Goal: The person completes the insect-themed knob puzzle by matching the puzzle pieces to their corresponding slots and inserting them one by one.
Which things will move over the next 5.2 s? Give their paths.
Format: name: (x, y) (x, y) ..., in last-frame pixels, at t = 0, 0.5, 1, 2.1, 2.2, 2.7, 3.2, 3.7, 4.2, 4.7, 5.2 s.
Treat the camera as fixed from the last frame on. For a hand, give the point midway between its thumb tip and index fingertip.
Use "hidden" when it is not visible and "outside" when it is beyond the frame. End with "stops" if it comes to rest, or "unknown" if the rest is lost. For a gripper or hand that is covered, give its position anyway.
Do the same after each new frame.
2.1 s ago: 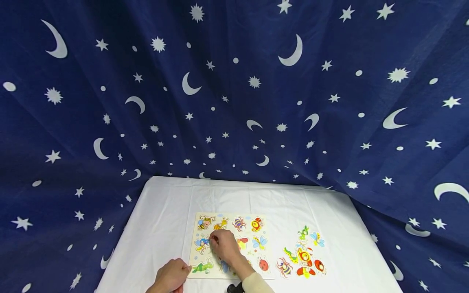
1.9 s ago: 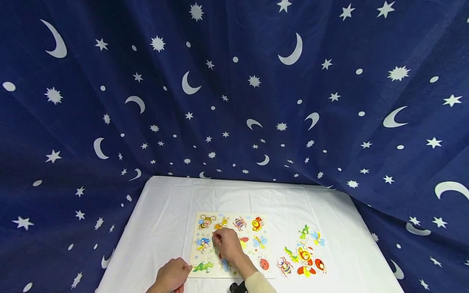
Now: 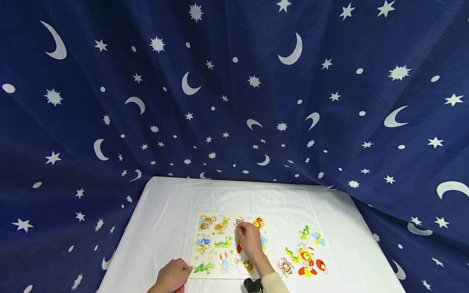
green grasshopper puzzle piece: (305, 233) (305, 233) (305, 233) (305, 233) (305, 233) (305, 233) (305, 232) (305, 231) (304, 230) (293, 223) (285, 223)
right hand: (242, 232) (260, 231) (267, 232) (286, 233) (288, 233) (297, 231) (310, 232) (315, 236) (313, 235) (301, 228) (291, 227)

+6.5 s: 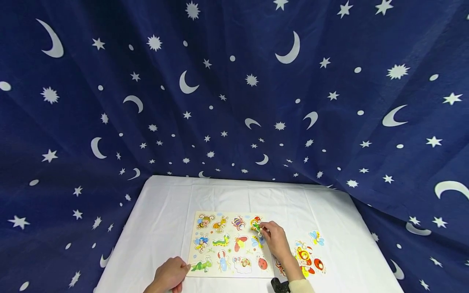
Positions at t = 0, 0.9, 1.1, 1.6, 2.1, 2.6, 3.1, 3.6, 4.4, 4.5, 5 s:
green grasshopper puzzle piece: (258, 228) (242, 234) (239, 235) (225, 243) (216, 251) (209, 256) (202, 264) (197, 269) stops
right hand: (265, 232) (249, 239) (245, 240) (232, 248) (223, 255) (216, 259) (209, 265) (203, 271) (203, 270) (203, 271) (207, 268)

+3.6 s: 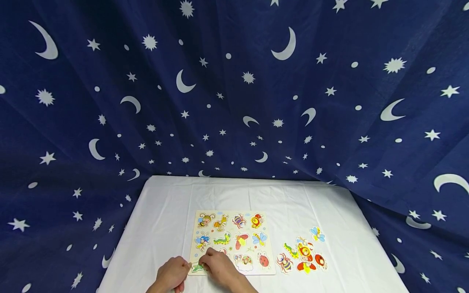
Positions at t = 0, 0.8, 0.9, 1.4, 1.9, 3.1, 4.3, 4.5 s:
right hand: (204, 269) (205, 269) (205, 269) (209, 266) (217, 261) (251, 249) (263, 250) (268, 251)

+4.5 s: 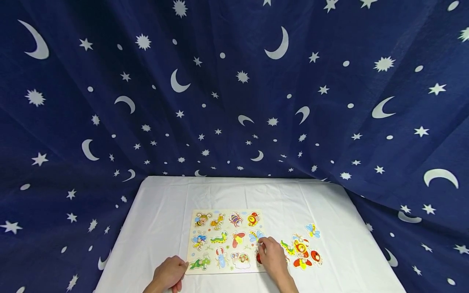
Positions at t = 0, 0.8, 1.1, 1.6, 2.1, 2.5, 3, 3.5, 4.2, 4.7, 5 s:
striped spider puzzle piece: (280, 259) (277, 257) (278, 257) (272, 241) (263, 239) (258, 237) (249, 231) (241, 225) (238, 221) stops
right hand: (264, 248) (288, 262) (287, 264) (278, 246) (269, 244) (264, 241) (254, 233) (249, 228) (244, 225) (242, 222) (241, 221)

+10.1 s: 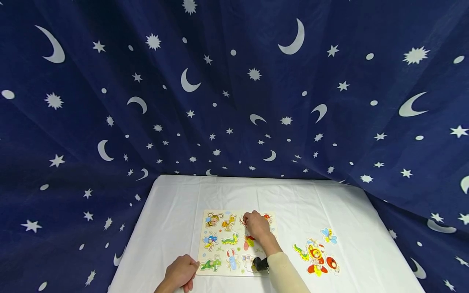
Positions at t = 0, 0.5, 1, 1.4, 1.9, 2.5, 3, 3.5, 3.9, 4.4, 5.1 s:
green and yellow caterpillar puzzle piece: (300, 252) (300, 252) (300, 252) (300, 252) (300, 252) hidden hidden (297, 249) (286, 236) (268, 230) (249, 233)
right hand: (250, 225) (250, 224) (259, 223) (263, 226) (272, 231) (289, 238) (306, 248) (311, 255) (297, 239) (276, 232) (256, 236)

